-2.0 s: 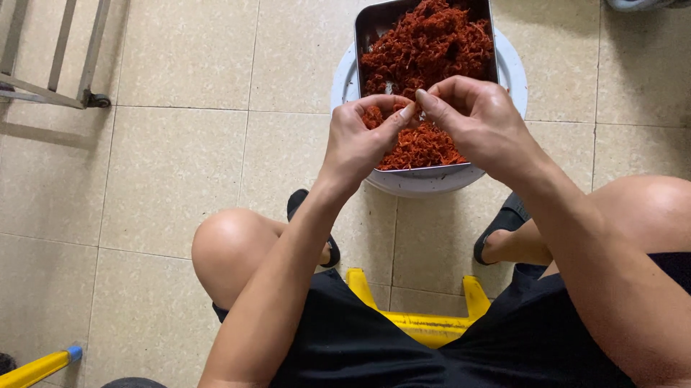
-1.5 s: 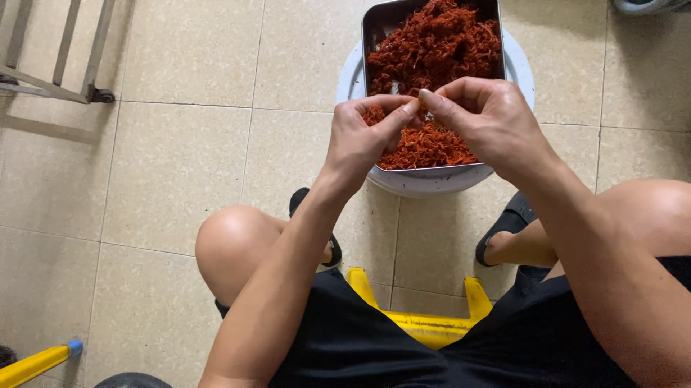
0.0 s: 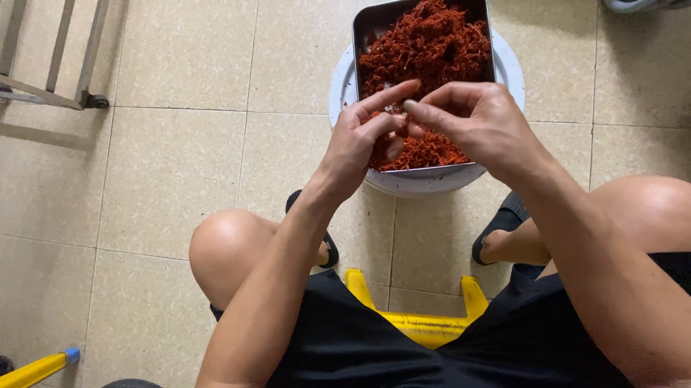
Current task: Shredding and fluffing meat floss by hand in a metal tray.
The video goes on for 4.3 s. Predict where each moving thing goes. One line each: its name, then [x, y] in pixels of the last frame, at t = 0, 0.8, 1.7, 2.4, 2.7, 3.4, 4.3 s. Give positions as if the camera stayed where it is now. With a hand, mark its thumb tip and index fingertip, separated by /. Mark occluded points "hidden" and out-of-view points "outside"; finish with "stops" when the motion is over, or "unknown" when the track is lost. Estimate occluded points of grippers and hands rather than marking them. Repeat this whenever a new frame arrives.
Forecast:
small clump of red meat floss: [402, 112] [422, 105] [414, 102] stops
left hand: [395, 119]/[410, 81] [411, 119]/[419, 113] [406, 110]/[411, 99] [409, 110]/[414, 98] [410, 112]/[414, 101] [402, 103]/[407, 94] [401, 104]/[402, 101]
right hand: [418, 110]/[414, 110] [428, 99]/[426, 96] [419, 101]/[418, 108] [419, 102]/[417, 100] [418, 100]/[420, 106] [442, 86]/[435, 94] [437, 91]/[431, 103]

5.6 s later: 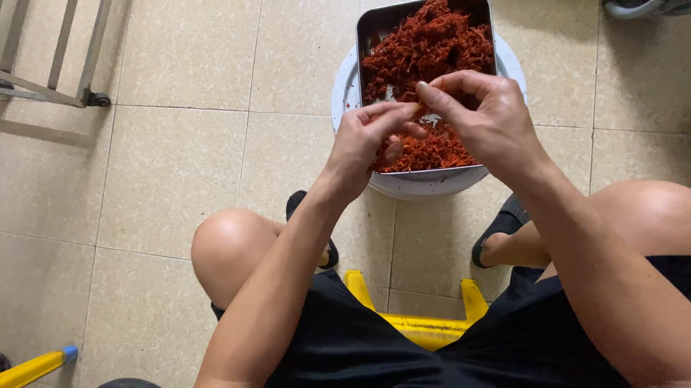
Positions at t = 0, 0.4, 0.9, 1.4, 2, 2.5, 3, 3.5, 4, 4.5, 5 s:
small clump of red meat floss: [420, 101] [413, 100] [413, 86] [417, 95] [419, 95] [419, 95] [413, 95] [417, 97] [412, 97] [417, 97] [419, 99]
left hand: [404, 105]/[418, 111] [404, 109]/[414, 104] [398, 102]/[410, 88] [411, 110]/[418, 98] [409, 108]/[414, 98] [410, 108]/[417, 98] [404, 103]/[406, 95] [403, 109]/[408, 98] [395, 104]/[397, 96] [402, 111]/[407, 101] [411, 114]/[414, 105]
right hand: [425, 97]/[420, 97] [423, 100]/[423, 100] [421, 102]/[418, 91] [420, 99]/[418, 103] [429, 98]/[423, 94] [424, 98]/[420, 102] [428, 97]/[425, 109] [426, 107]/[422, 102] [437, 96]/[434, 102] [425, 105]/[421, 101] [421, 105]/[422, 108]

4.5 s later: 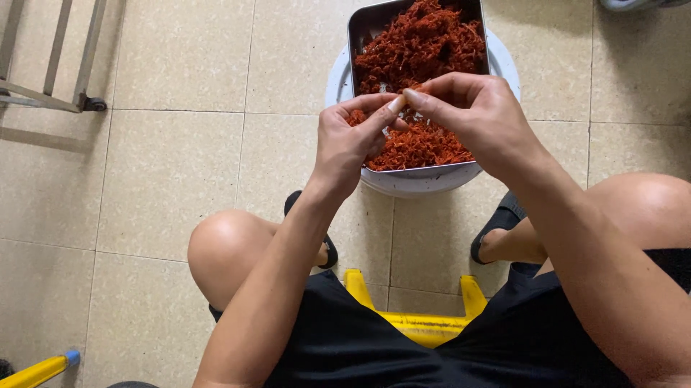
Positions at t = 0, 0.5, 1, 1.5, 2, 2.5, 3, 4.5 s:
right hand: [417, 100]/[414, 97] [413, 100]/[415, 103] [415, 99]/[410, 108] [432, 91]/[429, 86] [412, 98]/[409, 105] [412, 95]/[411, 101] [446, 75]/[437, 88] [409, 98]/[406, 108]

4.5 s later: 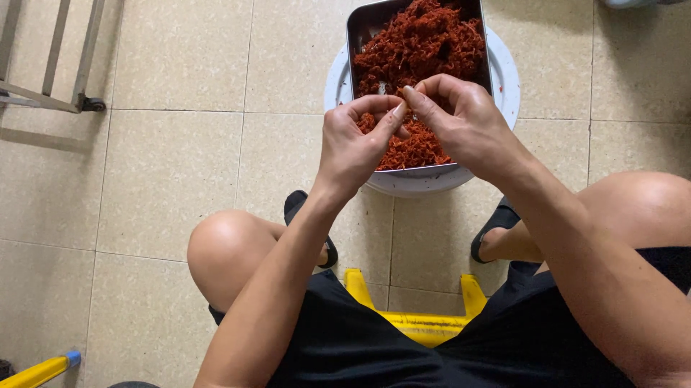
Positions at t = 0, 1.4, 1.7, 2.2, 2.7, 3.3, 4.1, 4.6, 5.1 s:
small clump of red meat floss: [404, 96] [381, 123] [412, 101] [415, 100] [407, 104] [406, 104] [410, 107] [407, 107] [397, 109]
left hand: [404, 110]/[407, 104] [360, 78]/[408, 83] [375, 83]/[410, 104] [404, 111]/[415, 113] [402, 109]/[410, 106] [399, 112]/[405, 108] [404, 116]/[410, 111] [399, 111]/[404, 107] [391, 114]/[397, 106]
right hand: [409, 98]/[406, 108] [395, 129]/[396, 124] [420, 96]/[419, 100] [421, 91]/[421, 87] [412, 101]/[411, 102] [416, 99]/[414, 101] [414, 103]/[414, 105] [417, 98]/[415, 99] [406, 117]/[404, 122]

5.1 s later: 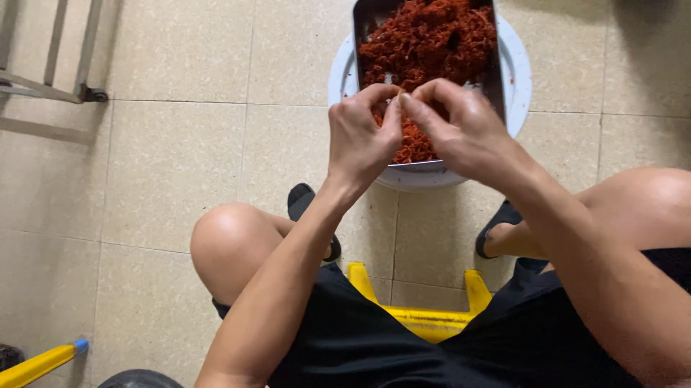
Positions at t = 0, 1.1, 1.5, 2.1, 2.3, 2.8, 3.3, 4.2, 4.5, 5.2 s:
small clump of red meat floss: [401, 96] [385, 123] [416, 95] [416, 87] [400, 91] [406, 84] [403, 85] [400, 82] [398, 90] [381, 91]
left hand: [395, 101]/[400, 92] [375, 72]/[415, 84] [400, 79]/[419, 105] [398, 89]/[411, 86] [404, 96]/[409, 89] [386, 84]/[395, 78] [389, 83]/[397, 79] [387, 81]/[390, 80] [401, 89]/[410, 85] [375, 81]/[390, 83]
right hand: [410, 104]/[408, 109] [400, 126]/[396, 112] [419, 98]/[418, 96] [431, 85]/[422, 74] [420, 85]/[420, 81] [433, 74]/[423, 82] [425, 88]/[422, 98] [435, 83]/[436, 89] [421, 88]/[421, 95] [430, 131]/[427, 121]

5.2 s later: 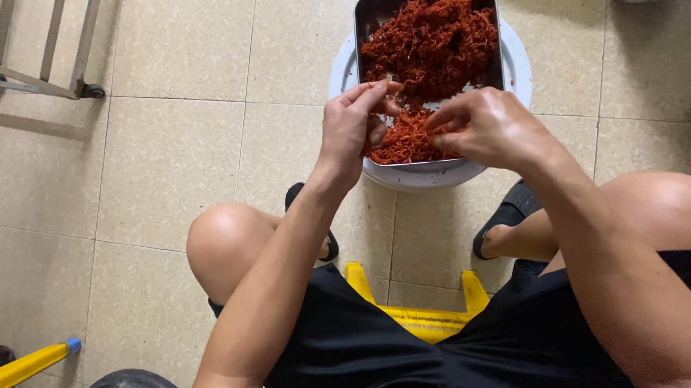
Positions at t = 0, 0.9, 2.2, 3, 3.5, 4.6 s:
small clump of red meat floss: [387, 95] [419, 99] [413, 98] [391, 203] [403, 132] [443, 66]
left hand: [381, 84]/[396, 86] [414, 109]/[419, 103] [401, 111]/[403, 105] [389, 208]/[389, 207] [397, 137]/[405, 144] [425, 77]/[432, 76]
right hand: [434, 136]/[431, 125] [424, 94]/[426, 102] [431, 115]/[434, 101] [403, 202]/[411, 213] [426, 141]/[431, 141] [466, 67]/[461, 58]

